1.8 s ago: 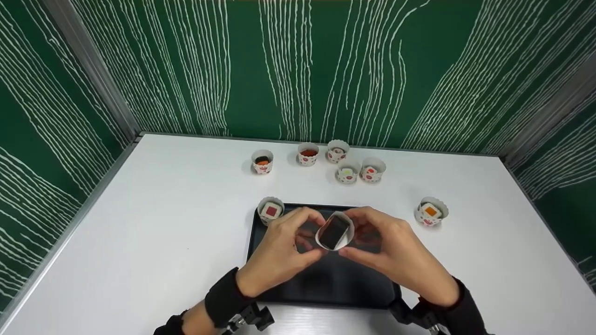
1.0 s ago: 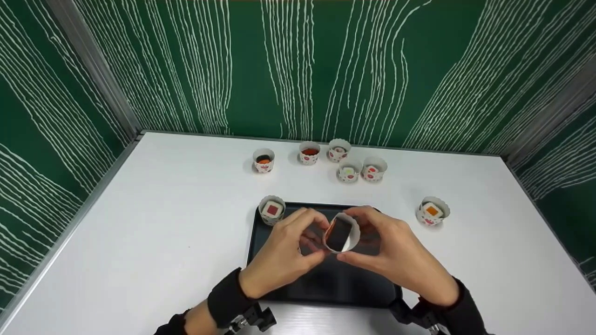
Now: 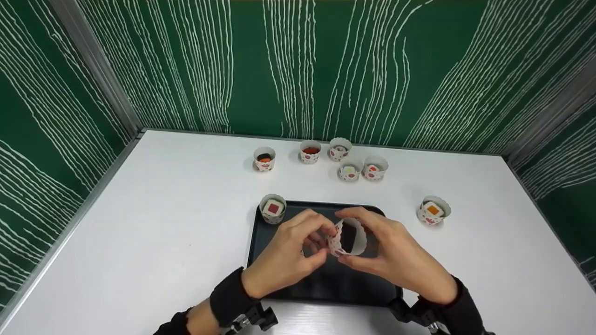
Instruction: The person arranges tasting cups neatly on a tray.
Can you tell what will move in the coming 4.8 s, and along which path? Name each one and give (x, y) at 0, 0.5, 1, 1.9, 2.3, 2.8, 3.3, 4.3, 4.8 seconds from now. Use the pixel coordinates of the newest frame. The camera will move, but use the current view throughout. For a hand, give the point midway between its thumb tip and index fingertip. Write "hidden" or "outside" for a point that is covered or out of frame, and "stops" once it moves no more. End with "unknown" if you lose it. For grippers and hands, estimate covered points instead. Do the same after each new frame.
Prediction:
paper cup with dark rectangular sushi: (347, 238) (348, 242) (347, 242) (325, 227) (312, 214) (305, 213) stops
left hand: (343, 241) (344, 244) (327, 230) (294, 197) stops
right hand: (349, 236) (348, 242) (349, 241) (329, 225) (318, 212) (311, 209) (310, 208) (315, 207) (326, 203)

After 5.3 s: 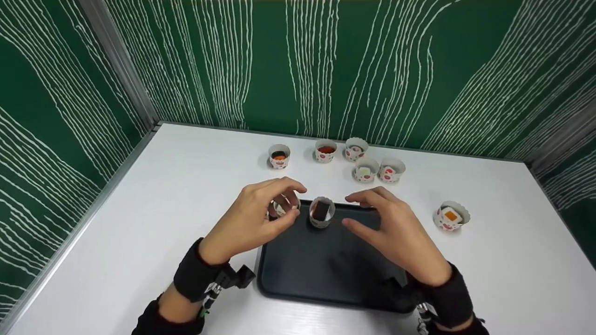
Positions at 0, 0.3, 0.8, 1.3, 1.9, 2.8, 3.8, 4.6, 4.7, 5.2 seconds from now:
left hand: (314, 201) (315, 205) (313, 198) (305, 176) (297, 156) (294, 147) (292, 153) (289, 152) (287, 152) (289, 158)
right hand: (356, 209) (365, 212) (384, 214) (407, 228) (427, 236) (442, 234) (440, 227) (437, 222) (436, 221) (430, 218)

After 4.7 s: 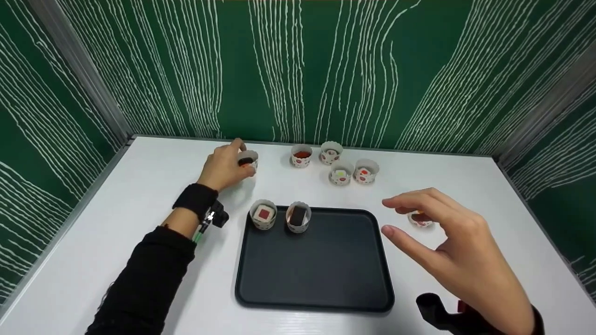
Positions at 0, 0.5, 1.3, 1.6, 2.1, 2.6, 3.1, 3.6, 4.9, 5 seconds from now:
paper cup with orange and black sushi: (246, 163) (245, 170) (272, 201) (287, 218) (302, 225) (310, 227) (315, 232) (320, 229) stops
left hand: (262, 159) (261, 165) (291, 198) (305, 214) (322, 220) (331, 223) (338, 229) (331, 224) (326, 225) (326, 225)
right hand: (398, 218) (393, 216) (385, 214) (379, 214) (368, 217) (356, 219) (346, 230) stops

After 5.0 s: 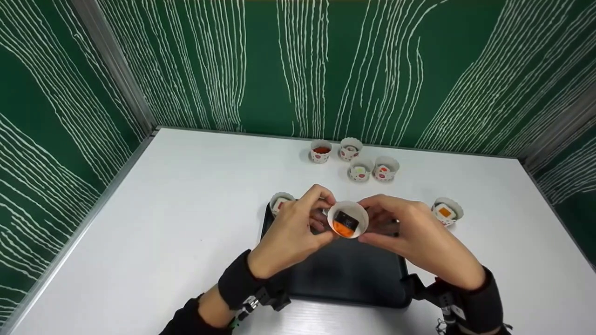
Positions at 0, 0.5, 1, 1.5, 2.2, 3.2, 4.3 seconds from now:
paper cup with orange and black sushi: (347, 220) (353, 220) (357, 221) (360, 224) (364, 229) (362, 231) (358, 222)
left hand: (348, 219) (354, 221) (356, 224) (356, 227) (360, 229) (344, 210) (325, 194)

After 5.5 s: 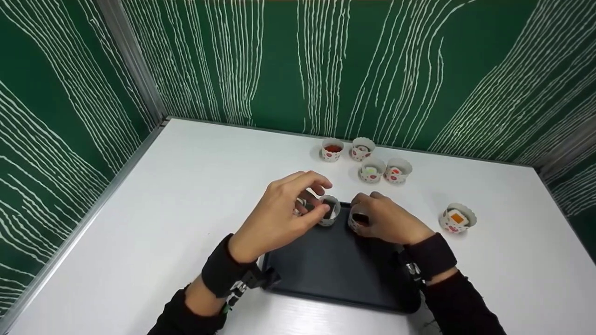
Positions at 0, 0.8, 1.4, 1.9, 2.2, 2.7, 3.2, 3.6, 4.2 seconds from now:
left hand: (342, 198) (339, 194) (338, 194) (339, 198) (343, 201) (345, 191) (355, 168) (355, 152) (354, 140)
right hand: (365, 222) (368, 210) (369, 207) (388, 205) (401, 205) (421, 221) (447, 243) (458, 247) (476, 250)

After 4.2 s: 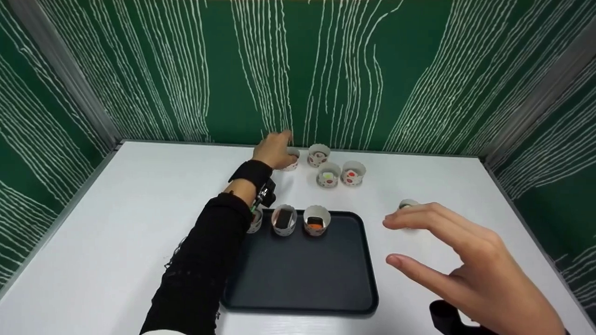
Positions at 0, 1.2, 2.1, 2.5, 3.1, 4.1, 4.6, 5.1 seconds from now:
paper cup with red roe sushi: (290, 159) (291, 165) (286, 167) (283, 167) (284, 165) (282, 178) (282, 194) (288, 216)
left hand: (307, 147) (306, 157) (301, 163) (298, 164) (301, 162) (300, 179) (301, 194) (309, 215)
right hand: (400, 243) (391, 238) (387, 230) (382, 226) (379, 223) (372, 218) (368, 218) (361, 219)

